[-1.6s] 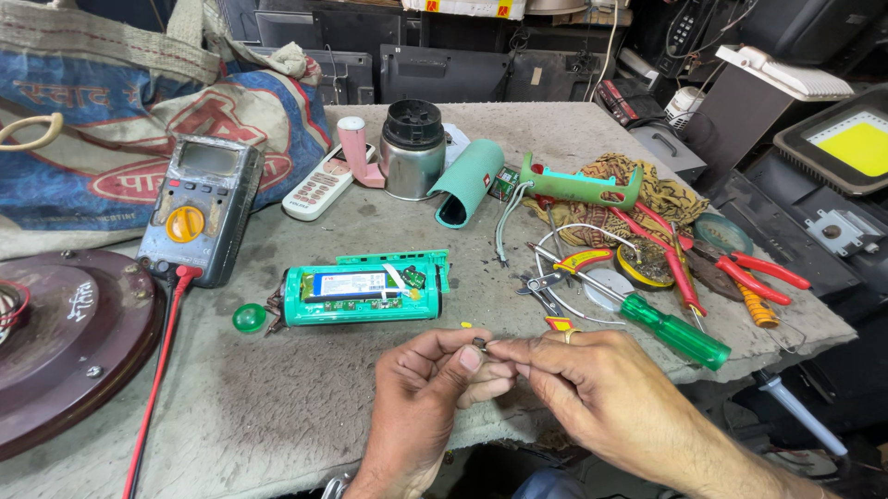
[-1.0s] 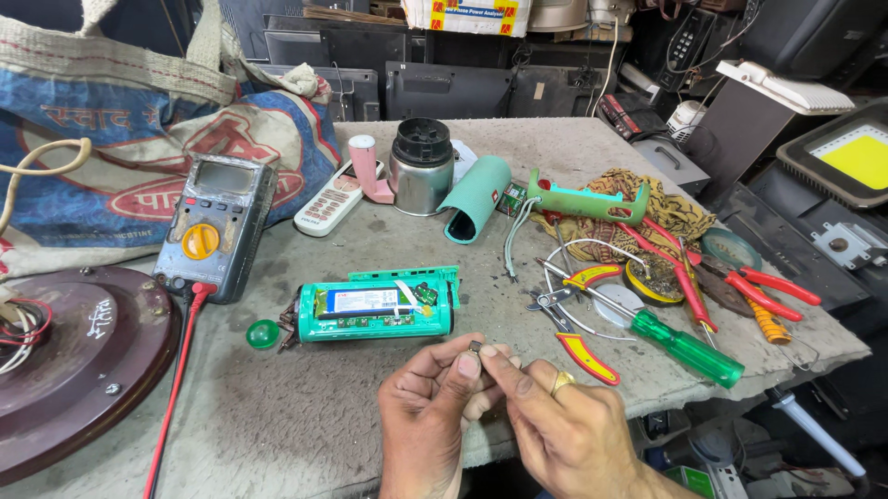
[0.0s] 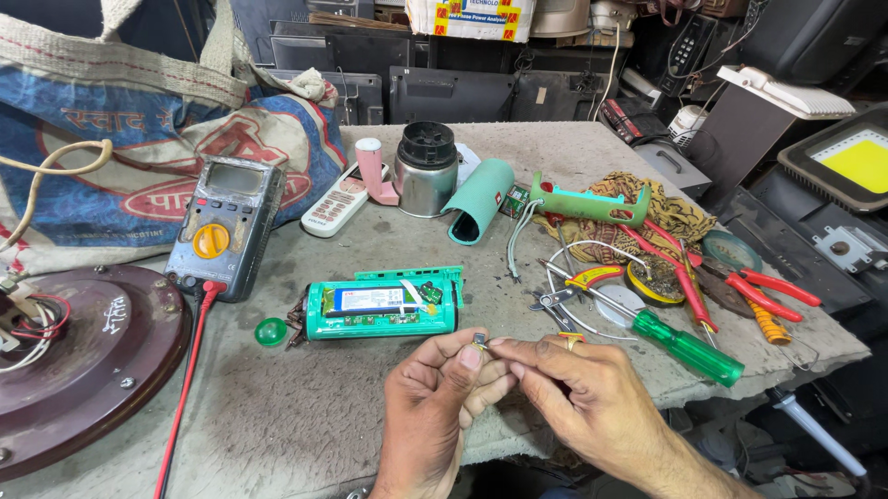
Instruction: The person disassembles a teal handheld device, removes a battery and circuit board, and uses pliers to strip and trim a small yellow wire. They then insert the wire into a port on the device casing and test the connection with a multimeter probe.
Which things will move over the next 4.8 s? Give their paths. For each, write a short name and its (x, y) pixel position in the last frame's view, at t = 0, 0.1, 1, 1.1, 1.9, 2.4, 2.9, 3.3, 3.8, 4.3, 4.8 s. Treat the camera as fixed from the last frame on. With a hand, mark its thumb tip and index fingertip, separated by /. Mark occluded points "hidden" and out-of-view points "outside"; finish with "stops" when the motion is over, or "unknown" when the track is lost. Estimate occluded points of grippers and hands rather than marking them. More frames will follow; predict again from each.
small metal connector: (480, 338) (481, 342) (463, 334) (467, 335) (514, 354) (520, 356) (526, 357) (531, 358) (540, 363) (542, 360) (557, 336)
small yellow plastic piece: hidden hidden hidden hidden (510, 357) (501, 365) (493, 374) (495, 367) stops
left hand: (470, 352)/(485, 336) (472, 354)/(486, 339) (463, 349)/(474, 335) (458, 348)/(471, 332) (511, 367)/(507, 348) (504, 417)/(511, 366) (492, 397)/(485, 380) (495, 378)/(489, 334) (532, 370)/(527, 367) (537, 367)/(528, 365) (505, 354)/(495, 347)
right hand: (521, 375)/(500, 345) (523, 376)/(500, 346) (498, 376)/(480, 341) (508, 374)/(489, 341) (528, 365)/(517, 351) (529, 377)/(525, 379) (545, 376)/(542, 383) (549, 374)/(551, 357) (549, 378)/(551, 354) (552, 369)/(548, 336) (563, 337)/(584, 310)

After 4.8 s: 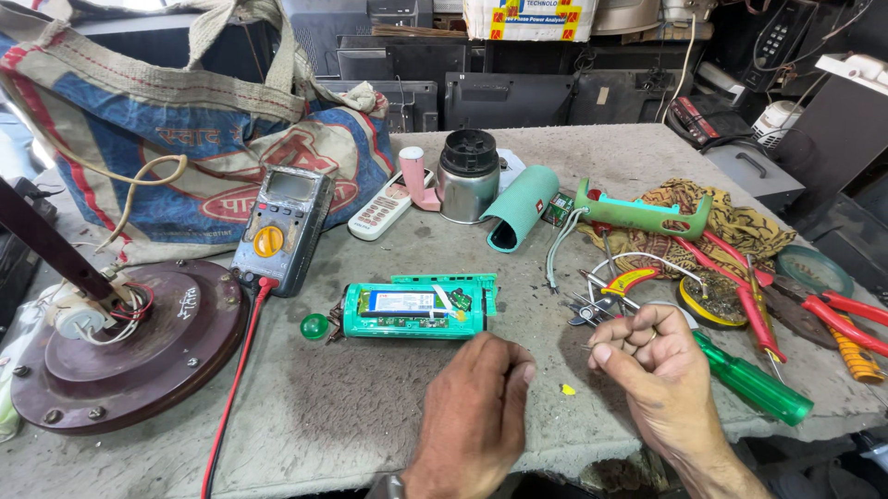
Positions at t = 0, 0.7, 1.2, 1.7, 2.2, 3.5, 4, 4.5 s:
teal cylindrical speaker body: (415, 308) (419, 319) (415, 334) (413, 342) (413, 341) (416, 354) stops
small metal connector: (594, 352) (567, 352) (551, 371) (532, 394) (534, 391) (547, 371) hidden hidden
left hand: (529, 368)/(520, 360) (432, 361)/(431, 296) (441, 389)/(442, 336) (434, 397)/(454, 374) (439, 398)/(449, 379) (474, 397)/(468, 330) stops
right hand: (599, 354)/(625, 327) (580, 366)/(589, 339) (568, 387)/(565, 366) (553, 400)/(550, 387) (532, 408)/(538, 378) (551, 387)/(547, 368) (534, 368)/(533, 352) (537, 370)/(558, 340)

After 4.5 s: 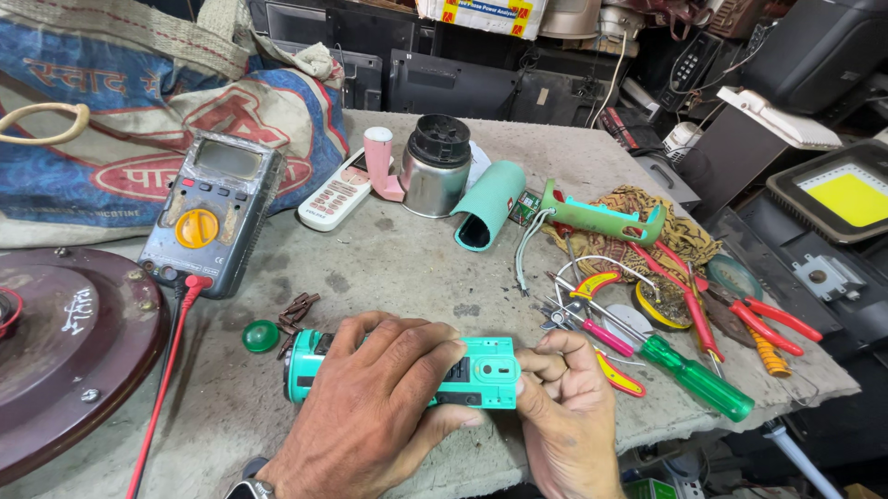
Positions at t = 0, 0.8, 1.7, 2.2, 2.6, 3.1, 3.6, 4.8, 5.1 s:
left hand: (472, 422)/(457, 349) (471, 431)/(455, 349) (465, 436)/(461, 356) (462, 434)/(461, 355) (461, 434)/(462, 353) (462, 432)/(459, 354) (453, 407)/(445, 342) (448, 422)/(421, 311) (428, 417)/(422, 322)
right hand: (519, 381)/(537, 349) (518, 380)/(553, 349) (519, 386)/(557, 353) (518, 387)/(555, 355) (517, 388)/(554, 355) (513, 389)/(548, 355) (557, 365)/(584, 342) stops

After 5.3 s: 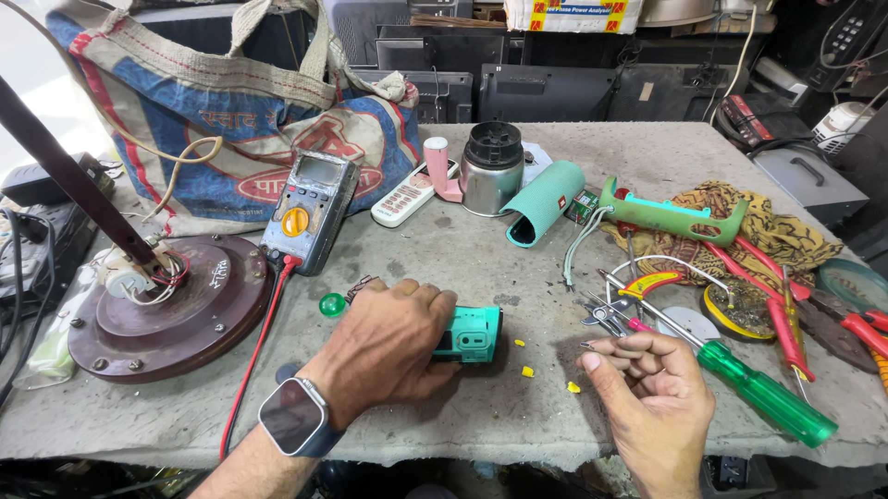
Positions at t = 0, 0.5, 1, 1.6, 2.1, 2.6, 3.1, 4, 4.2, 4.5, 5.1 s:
teal cylindrical speaker body: (420, 333) (439, 322) (439, 322) (440, 310) (435, 309) (431, 297) (434, 296) stops
small metal connector: (586, 345) (586, 344) (585, 346) (589, 348) (593, 349) (565, 317) (559, 329) (570, 327) (571, 326) (566, 327) (563, 335)
left hand: (449, 372)/(438, 316) (477, 356)/(446, 316) (474, 363)/(463, 295) (465, 331)/(468, 275) (464, 324)/(492, 273) (467, 306)/(489, 274) (471, 314)/(481, 278) (470, 301)/(487, 283) (467, 288)/(489, 283) stops
right hand: (594, 364)/(624, 341) (594, 364)/(623, 340) (592, 362)/(618, 338) (595, 357)/(591, 331) (581, 363)/(591, 342) (562, 332)/(564, 307) (557, 342)/(562, 322) (566, 337)/(572, 323) (567, 337)/(570, 318) (568, 332)/(568, 321) (560, 346)/(568, 321)

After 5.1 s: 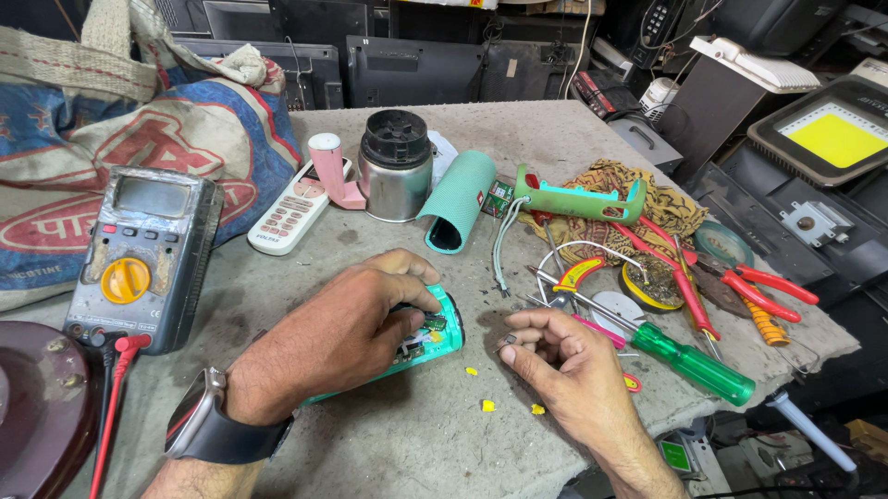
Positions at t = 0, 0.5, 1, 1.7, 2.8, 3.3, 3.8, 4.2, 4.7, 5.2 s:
teal cylindrical speaker body: (375, 345) (374, 344) (375, 342) (373, 342) (382, 365) (386, 381) stops
small metal connector: (508, 341) (509, 339) (508, 340) (507, 340) (509, 341) (532, 358) (485, 401) (479, 396) (474, 403) (475, 404)
left hand: (417, 327)/(433, 314) (423, 334)/(434, 318) (430, 340)/(435, 316) (409, 311)/(433, 250) (410, 410)/(451, 380) (398, 434)/(444, 397) (407, 424)/(454, 397) (411, 429)/(433, 411) stops
right hand: (508, 354)/(510, 324) (509, 352)/(508, 321) (507, 354)/(506, 323) (506, 354)/(504, 324) (514, 356)/(512, 337) (533, 374)/(538, 343) (499, 412)/(524, 378) (500, 407)/(538, 386) (490, 413)/(522, 403) (492, 416)/(524, 411)

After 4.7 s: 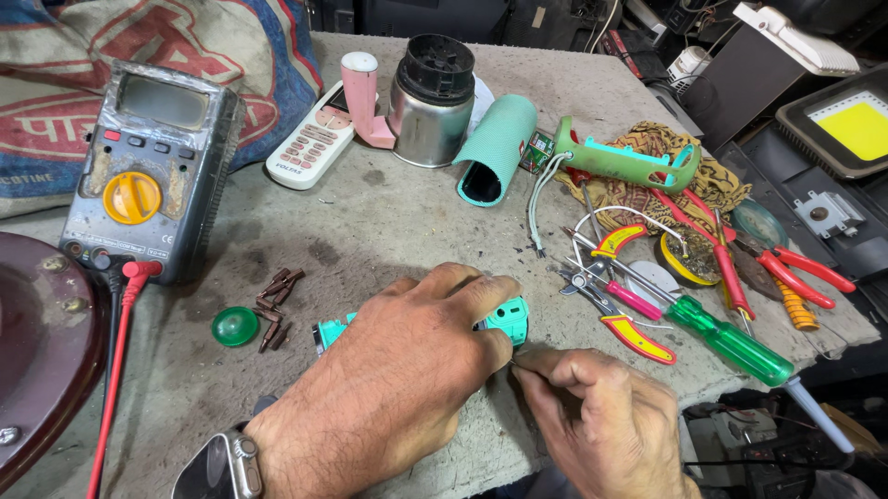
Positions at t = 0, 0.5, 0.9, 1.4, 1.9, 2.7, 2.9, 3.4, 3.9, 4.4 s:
small metal connector: (511, 360) (511, 361) (508, 362) (509, 361) (508, 360) (508, 362) (509, 361) (505, 358) (565, 337) (582, 336)
left hand: (449, 383)/(481, 364) (450, 386)/(480, 364) (452, 376)/(484, 351) (455, 373)/(487, 349) (453, 374)/(480, 354) (452, 375)/(484, 348) (454, 375)/(496, 343) (453, 373)/(488, 349) (466, 375)/(505, 315) (479, 383)/(508, 269)
right hand: (524, 371)/(568, 363) (525, 374)/(568, 372) (521, 372)/(562, 371) (524, 373)/(564, 370) (523, 372)/(560, 371) (521, 372)/(553, 373) (520, 371)/(548, 372) (520, 374)/(539, 365) (574, 355)/(608, 326) (587, 345)/(582, 323)

